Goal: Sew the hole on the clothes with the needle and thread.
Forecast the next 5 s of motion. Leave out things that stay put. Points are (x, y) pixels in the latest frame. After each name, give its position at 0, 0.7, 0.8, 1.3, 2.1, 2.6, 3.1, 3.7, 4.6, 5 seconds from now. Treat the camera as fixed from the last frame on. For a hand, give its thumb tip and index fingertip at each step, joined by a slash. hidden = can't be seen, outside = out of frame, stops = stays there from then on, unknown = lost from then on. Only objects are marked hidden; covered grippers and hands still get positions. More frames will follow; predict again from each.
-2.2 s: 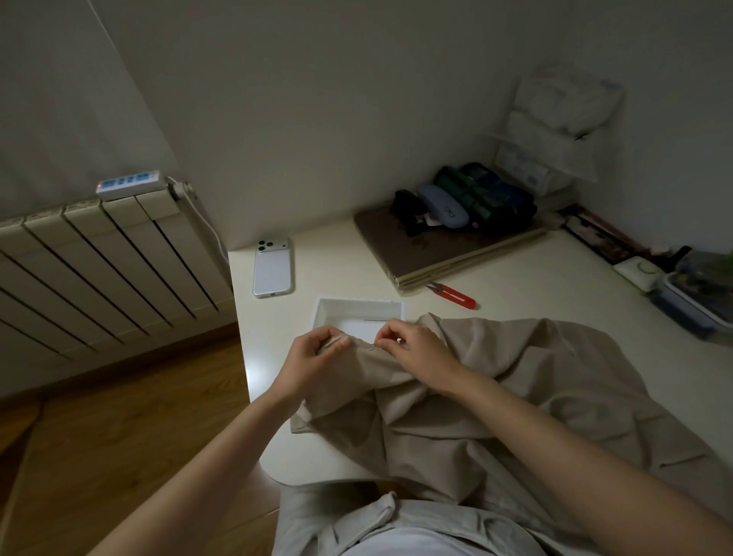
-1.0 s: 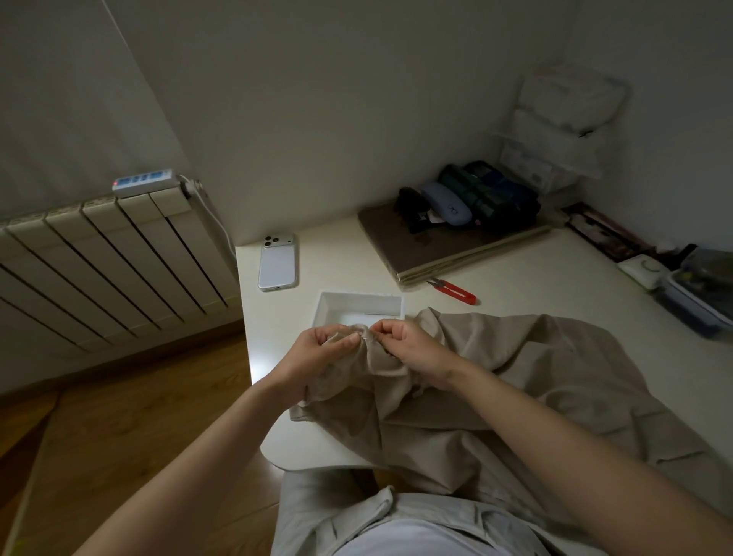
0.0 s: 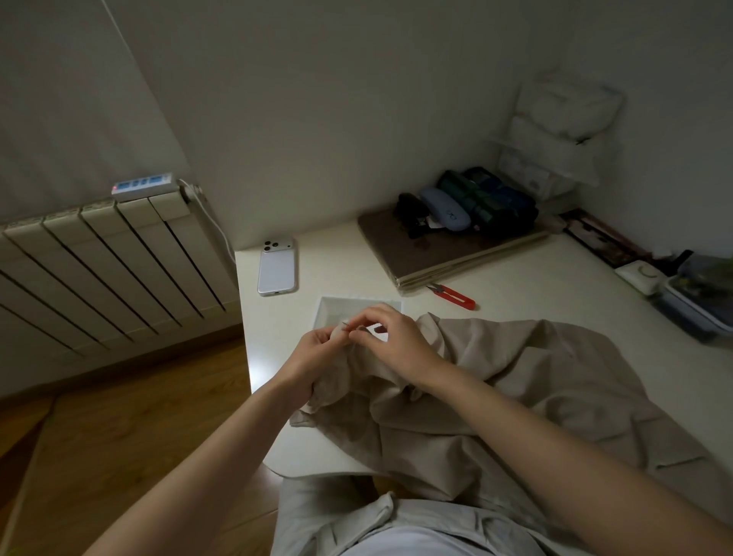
sewing needle with thread: (346, 328) (382, 335) (404, 330) (365, 315) (360, 327) (386, 372) (392, 344) (363, 319) (371, 308) (402, 305)
left hand: (356, 325)/(362, 343) (330, 311)/(338, 316) (329, 308)/(337, 312) (348, 315)/(355, 325) (344, 314)/(349, 325) (325, 295)/(334, 306) (329, 301)/(335, 309) (342, 304)/(347, 313) (346, 302)/(356, 310) (350, 339)/(349, 354)
right hand: (349, 328)/(345, 326) (388, 329)/(380, 339) (408, 322)/(402, 330) (358, 322)/(364, 332) (358, 328)/(361, 334) (384, 381)/(385, 388) (395, 349)/(386, 344) (354, 326)/(357, 335) (361, 311)/(360, 325) (386, 311)/(388, 327)

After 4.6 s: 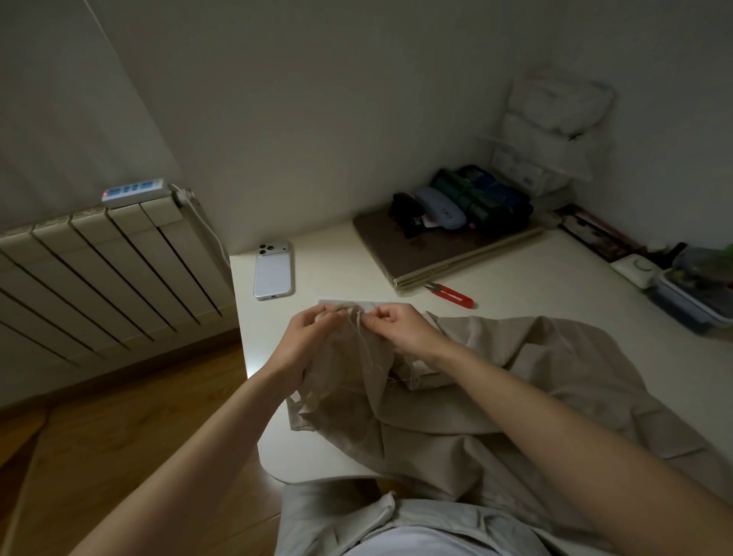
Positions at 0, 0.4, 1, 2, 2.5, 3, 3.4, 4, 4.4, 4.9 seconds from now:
beige garment: (484, 402) (486, 403) (489, 404) (492, 407) (491, 406) (490, 407) (491, 407) (493, 412) stops
sewing needle with thread: (369, 310) (400, 306) (408, 334) (409, 339) (380, 331) (373, 329) (381, 337) (400, 389) (392, 386) (388, 375)
left hand: (344, 304)/(354, 312) (349, 342)/(348, 357) (320, 375)/(317, 371) (343, 365)/(336, 358) (325, 339)/(333, 329) (321, 326)/(325, 327) (301, 345)/(318, 343) (354, 397)/(342, 405) (348, 390)/(350, 397) (332, 369)/(336, 368)
right hand: (359, 313)/(358, 327) (384, 312)/(387, 329) (399, 340)/(408, 353) (399, 342)/(407, 345) (372, 346)/(378, 343) (364, 347)/(375, 346) (369, 363)/(375, 358) (389, 405)/(400, 404) (381, 404)/(390, 393) (375, 401)/(380, 392)

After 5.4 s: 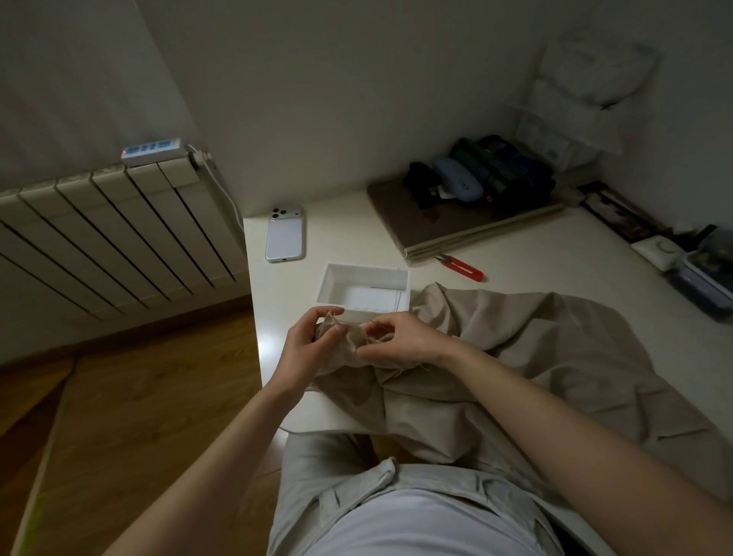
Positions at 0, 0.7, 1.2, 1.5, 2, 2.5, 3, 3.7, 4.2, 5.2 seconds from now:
sewing needle with thread: (369, 328) (370, 309) (367, 308) (371, 309) (365, 318) (363, 320) (353, 303) (354, 294) (348, 280) (416, 249)
left hand: (342, 322)/(344, 308) (317, 319)/(328, 308) (367, 327)/(360, 325) (356, 325)/(359, 334) (343, 311)/(346, 315) (344, 311)/(346, 315) (350, 305)/(352, 311) (351, 299)/(359, 306) (353, 294)/(363, 306) (362, 326)/(363, 336)
right hand: (357, 351)/(357, 332) (353, 333)/(360, 329) (355, 324)/(358, 326) (359, 325)/(363, 328) (374, 314)/(364, 321) (366, 319)/(362, 328) (361, 305)/(358, 313) (350, 304)/(357, 322) (352, 304)/(357, 320) (415, 251)/(403, 254)

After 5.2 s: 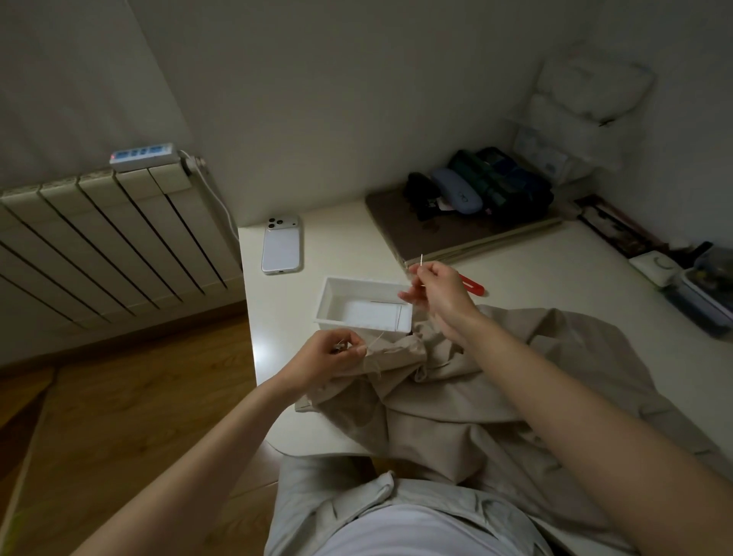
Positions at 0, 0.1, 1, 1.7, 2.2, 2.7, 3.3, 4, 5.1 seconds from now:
sewing needle with thread: (420, 266) (427, 265) (406, 298) (454, 292) (402, 302) (372, 319) (367, 332) stops
left hand: (365, 346)/(366, 356) (362, 353)/(363, 363) (365, 361)/(365, 370) (374, 401)/(375, 408) (369, 350)/(370, 361) (358, 336)/(365, 345) (355, 326)/(354, 342) (347, 323)/(350, 338) (353, 325)/(361, 339)
right hand: (419, 268)/(407, 271) (428, 270)/(416, 274) (390, 310)/(394, 318) (451, 299)/(451, 307) (411, 299)/(394, 300) (383, 317)/(372, 325) (385, 328)/(363, 330) (374, 333)/(355, 336) (363, 334)/(355, 338)

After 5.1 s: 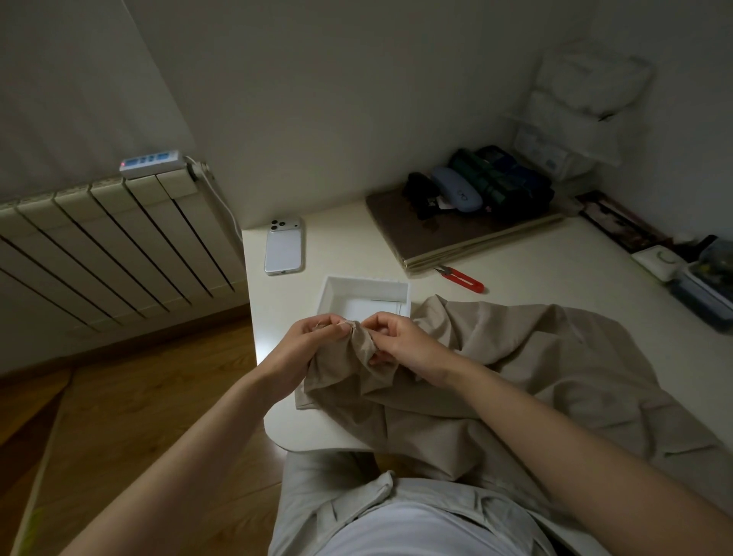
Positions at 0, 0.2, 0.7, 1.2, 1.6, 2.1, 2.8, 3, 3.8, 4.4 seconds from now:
sewing needle with thread: (360, 326) (364, 325) (347, 312) (346, 308) (379, 319) (364, 310) (391, 347) (391, 300) (384, 340) (382, 292)
left hand: (349, 322)/(357, 335) (348, 319)/(357, 332) (351, 313)/(359, 326) (357, 314)/(365, 323) (337, 297)/(342, 309) (353, 303)/(358, 314) (336, 285)/(340, 298) (337, 287)/(342, 300) (332, 281)/(336, 292) (363, 295)/(363, 306)
right hand: (360, 330)/(352, 334) (371, 327)/(361, 331) (357, 322)/(347, 309) (350, 309)/(348, 311) (379, 317)/(376, 329) (352, 316)/(357, 312) (384, 363)/(383, 353) (381, 314)/(381, 302) (378, 345)/(386, 361) (373, 291)/(371, 292)

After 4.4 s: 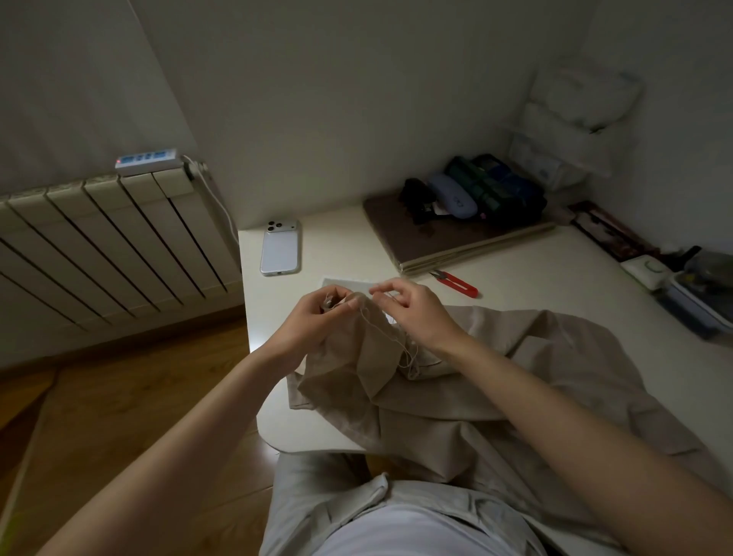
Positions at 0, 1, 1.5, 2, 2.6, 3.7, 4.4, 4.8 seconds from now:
sewing needle with thread: (379, 293) (390, 282) (362, 321) (360, 318) (356, 312) (352, 285) (349, 295) (371, 278)
left hand: (360, 296)/(360, 307) (344, 309)/(347, 320) (338, 300)/(340, 304) (348, 307)/(348, 314) (352, 299)/(352, 310) (355, 298)/(360, 302) (352, 304)/(355, 310) (367, 315)/(367, 322)
right hand: (370, 292)/(368, 293) (383, 292)/(383, 297) (374, 317)/(364, 318) (363, 317)/(360, 324) (360, 312)/(356, 320) (359, 304)/(362, 314) (370, 302)/(371, 298) (367, 282)/(360, 286)

